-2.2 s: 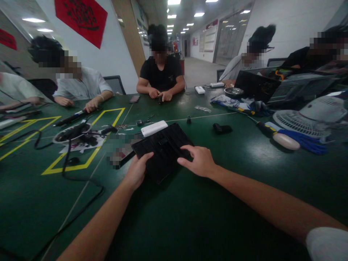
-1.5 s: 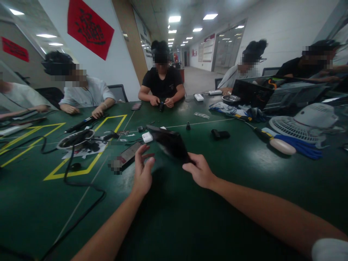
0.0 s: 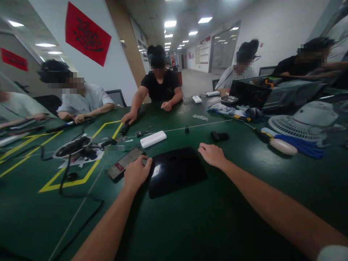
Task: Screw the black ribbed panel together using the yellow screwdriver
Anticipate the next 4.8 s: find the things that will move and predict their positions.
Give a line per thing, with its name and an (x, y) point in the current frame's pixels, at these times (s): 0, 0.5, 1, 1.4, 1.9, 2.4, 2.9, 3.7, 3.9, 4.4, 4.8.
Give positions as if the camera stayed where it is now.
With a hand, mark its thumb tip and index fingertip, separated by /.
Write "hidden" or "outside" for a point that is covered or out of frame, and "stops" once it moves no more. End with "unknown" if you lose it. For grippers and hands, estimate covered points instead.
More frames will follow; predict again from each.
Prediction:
small black plastic bracket: (219, 136) (219, 136) (219, 136) (219, 136) (216, 138) (182, 138) (174, 150) (174, 155) stops
left hand: (150, 158)/(148, 160) (149, 158)/(147, 157) (150, 157)/(147, 156) (150, 157)/(148, 156) (153, 158)/(152, 159) (155, 159)/(154, 160) (155, 158)/(154, 159) (155, 159)/(154, 159) (154, 159)/(154, 159) (152, 158)/(151, 157) (147, 154)/(145, 152)
right hand: (198, 148)/(201, 154) (204, 144)/(201, 144) (227, 135)/(227, 135) (238, 135)/(238, 135) (211, 141)/(214, 131) (188, 144)/(178, 130) (184, 149)/(167, 148) (179, 156)/(165, 155) (181, 157)/(167, 156) (212, 123)/(206, 114) (236, 134)/(237, 129)

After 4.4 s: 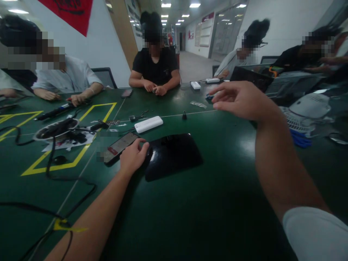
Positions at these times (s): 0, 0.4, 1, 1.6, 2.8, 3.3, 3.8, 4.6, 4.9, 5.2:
black ribbed panel: (172, 156) (172, 156) (172, 156) (178, 154) (162, 145) (171, 151) (178, 147) (173, 143) stops
left hand: (147, 143)/(145, 143) (141, 139)/(139, 137) (184, 135)/(177, 128) (176, 137)/(173, 138) unknown
right hand: (212, 108)/(206, 98) (232, 123)/(233, 118) (222, 126)/(222, 127) (218, 127)/(216, 128) (187, 141)/(188, 135) (194, 133)/(192, 142) (196, 130)/(194, 138) (197, 129)/(196, 136) (203, 116)/(199, 115) (180, 130)/(178, 130)

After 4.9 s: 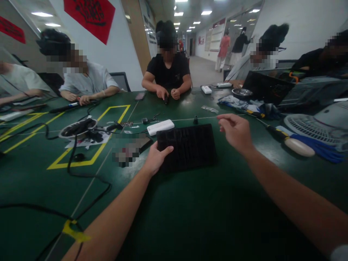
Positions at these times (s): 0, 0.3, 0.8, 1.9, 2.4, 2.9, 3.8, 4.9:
black ribbed panel: (186, 148) (185, 148) (185, 149) (184, 147) (184, 146) (185, 147) (185, 147) (181, 143)
yellow and black screwdriver: (271, 130) (271, 130) (271, 130) (271, 130) (270, 127) (295, 110) (209, 132) (203, 129)
small silver screw: hidden (191, 131) (185, 138) (185, 138) (184, 138) (185, 138) (186, 137) (184, 134)
right hand: (218, 121)/(214, 119) (194, 134)/(192, 134) (189, 141)/(186, 141) (214, 139)/(213, 137) (273, 131)/(275, 129) (285, 110)/(288, 111) (211, 136)/(207, 132) (206, 131)/(205, 128)

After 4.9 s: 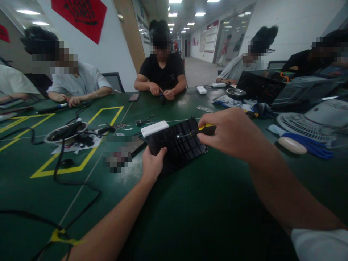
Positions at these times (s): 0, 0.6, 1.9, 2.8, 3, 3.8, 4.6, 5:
black ribbed panel: (176, 146) (176, 146) (177, 144) (178, 140) (178, 138) (177, 137) (176, 139) (173, 137)
yellow and black screwdriver: (198, 131) (199, 132) (205, 128) (199, 126) (200, 125) (199, 124) (199, 125) (196, 126)
small silver screw: (178, 137) (178, 137) (179, 135) (179, 130) (180, 129) (178, 129) (177, 131) (175, 129)
left hand: (166, 147)/(161, 143) (166, 148)/(161, 142) (167, 148)/(162, 143) (174, 148)/(169, 141) (175, 149)/(169, 141) (165, 154)/(161, 148) (170, 148)/(165, 141) (169, 146)/(161, 138)
right hand: (201, 133)/(200, 130) (204, 132)/(198, 133) (204, 128)/(204, 126) (209, 128)/(203, 124) (208, 126)/(202, 123) (202, 125)/(201, 122) (204, 125)/(200, 122) (200, 127)/(198, 124)

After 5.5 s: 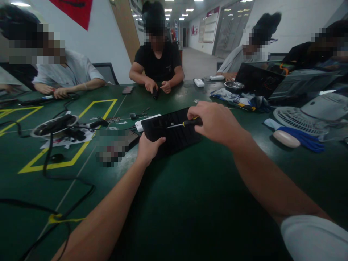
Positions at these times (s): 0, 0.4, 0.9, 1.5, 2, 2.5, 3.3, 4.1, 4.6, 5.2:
yellow and black screwdriver: (186, 124) (195, 116) (193, 119) (193, 120) (193, 120) (194, 121) (190, 120) stops
right hand: (197, 123)/(190, 120) (205, 119)/(198, 115) (201, 120)/(194, 116) (200, 121)/(194, 118) (199, 121)/(195, 117) (200, 121)/(200, 120) (196, 121)/(194, 118) (190, 119)/(192, 120) (193, 121)/(192, 118) (192, 117)/(192, 118)

